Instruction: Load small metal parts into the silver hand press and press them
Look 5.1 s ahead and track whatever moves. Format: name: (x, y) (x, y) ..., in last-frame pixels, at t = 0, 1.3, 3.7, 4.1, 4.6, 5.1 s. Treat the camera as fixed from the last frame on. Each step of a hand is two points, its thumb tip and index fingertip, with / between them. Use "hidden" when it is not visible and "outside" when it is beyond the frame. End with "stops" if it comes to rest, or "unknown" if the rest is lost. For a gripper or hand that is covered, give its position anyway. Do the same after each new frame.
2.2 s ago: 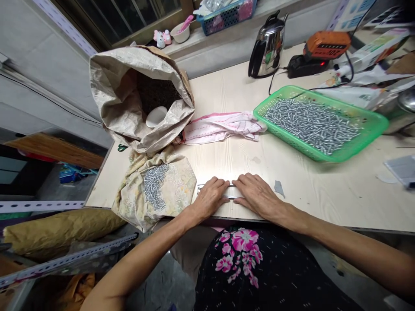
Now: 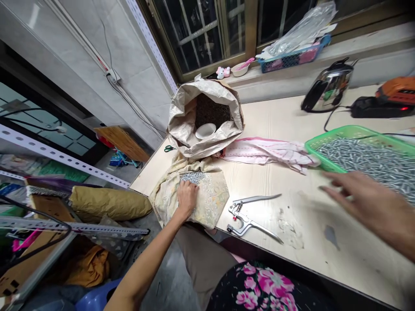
silver hand press: (245, 218) (242, 215) (245, 217) (254, 216) (263, 218) (265, 216)
left hand: (196, 187)/(195, 190) (235, 220)/(232, 222) (232, 221)/(226, 226) (256, 230)/(259, 211) (268, 226)/(270, 215) (267, 218)/(261, 217)

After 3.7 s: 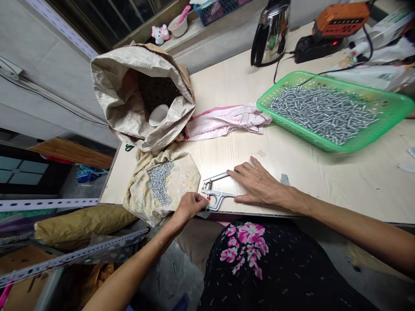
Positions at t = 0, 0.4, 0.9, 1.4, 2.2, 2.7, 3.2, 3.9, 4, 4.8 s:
silver hand press: (219, 192) (226, 189) (235, 187) (236, 185) (217, 190) stops
left hand: (207, 200)/(204, 206) (227, 201)/(226, 184) (237, 193)/(237, 184) (235, 187)/(231, 187) (257, 228)/(243, 212) (259, 231)/(248, 201) (168, 165)/(169, 165) (175, 158)/(177, 160) (175, 160)/(178, 163) (204, 195)/(205, 196)
right hand: (235, 198)/(228, 175) (234, 196)/(226, 176) (242, 193)/(242, 182) (239, 184)/(243, 185) (208, 203)/(211, 202) (198, 190)/(198, 196) (300, 126)/(293, 106) (269, 171)/(265, 167) (266, 173)/(261, 171) (231, 192)/(233, 197)

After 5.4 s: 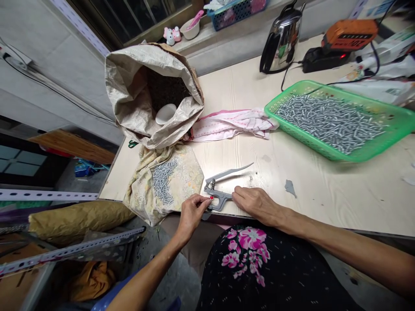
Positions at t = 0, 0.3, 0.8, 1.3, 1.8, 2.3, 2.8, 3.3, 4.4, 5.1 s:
silver hand press: (220, 193) (221, 194) (221, 192) (222, 192) (239, 190) (239, 187) (219, 189) (221, 190) stops
left hand: (210, 199)/(211, 203) (211, 201)/(211, 205) (213, 201)/(208, 209) (211, 200)/(208, 203) (241, 200)/(242, 181) (244, 189)/(236, 191) (257, 220)/(253, 196) (258, 225)/(253, 207) (174, 160)/(177, 163) (200, 179)/(200, 180)
right hand: (238, 197)/(238, 204) (238, 197)/(237, 203) (235, 203)/(233, 180) (238, 197)/(231, 176) (246, 200)/(243, 187) (244, 185)/(246, 192) (245, 173)/(241, 173) (218, 197)/(220, 199) (320, 115)/(317, 89) (236, 197)/(236, 201)

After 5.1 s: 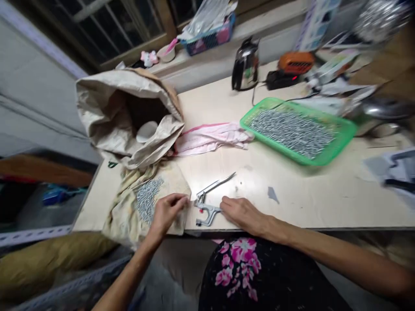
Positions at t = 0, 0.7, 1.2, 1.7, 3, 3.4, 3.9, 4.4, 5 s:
silver hand press: (211, 206) (208, 210) (209, 210) (214, 207) (203, 205) (202, 208) stops
left hand: (185, 198)/(186, 199) (198, 219)/(198, 223) (200, 220)/(196, 225) (215, 218)/(214, 201) (241, 229)/(237, 210) (245, 238)/(236, 220) (156, 189)/(157, 191) (155, 185)/(160, 185) (157, 178)/(158, 180)
right hand: (223, 212)/(224, 216) (221, 214)/(223, 218) (222, 217)/(215, 187) (224, 215)/(214, 191) (229, 180)/(231, 182) (201, 214)/(201, 216) (216, 173)/(214, 171) (232, 202)/(225, 199) (222, 210)/(219, 210)

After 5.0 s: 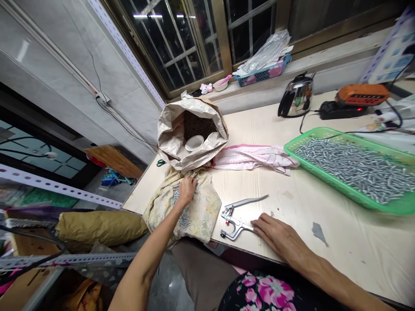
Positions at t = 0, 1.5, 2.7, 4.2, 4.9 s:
silver hand press: (237, 220) (237, 221) (241, 222) (248, 213) (248, 217)
left hand: (195, 180)/(195, 183) (228, 228)/(223, 232) (237, 229)/(235, 219) (288, 249)/(286, 229) (294, 258)/(286, 234)
right hand: (256, 226)/(252, 228) (256, 231)/(256, 240) (260, 232)/(256, 210) (276, 194)/(277, 196) (235, 211)/(236, 214)

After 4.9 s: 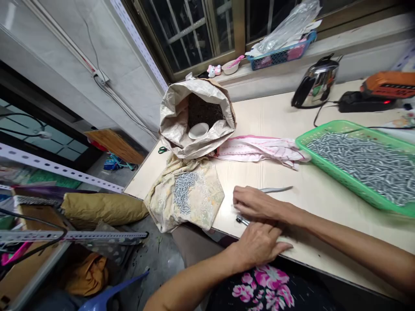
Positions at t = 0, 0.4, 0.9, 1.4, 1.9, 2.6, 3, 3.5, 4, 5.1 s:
silver hand press: (250, 209) (254, 209) (253, 209) (251, 206) (251, 209) (249, 211) (249, 212) (251, 209) (269, 211) (247, 204)
left hand: (294, 252)/(287, 228) (205, 183)/(205, 183) (196, 177)/(194, 180) (220, 191)/(220, 190) (245, 214)/(241, 215) (243, 217)/(237, 221) (246, 220)/(237, 223) (255, 220)/(252, 206) (275, 218)/(278, 208) (286, 247)/(285, 222)

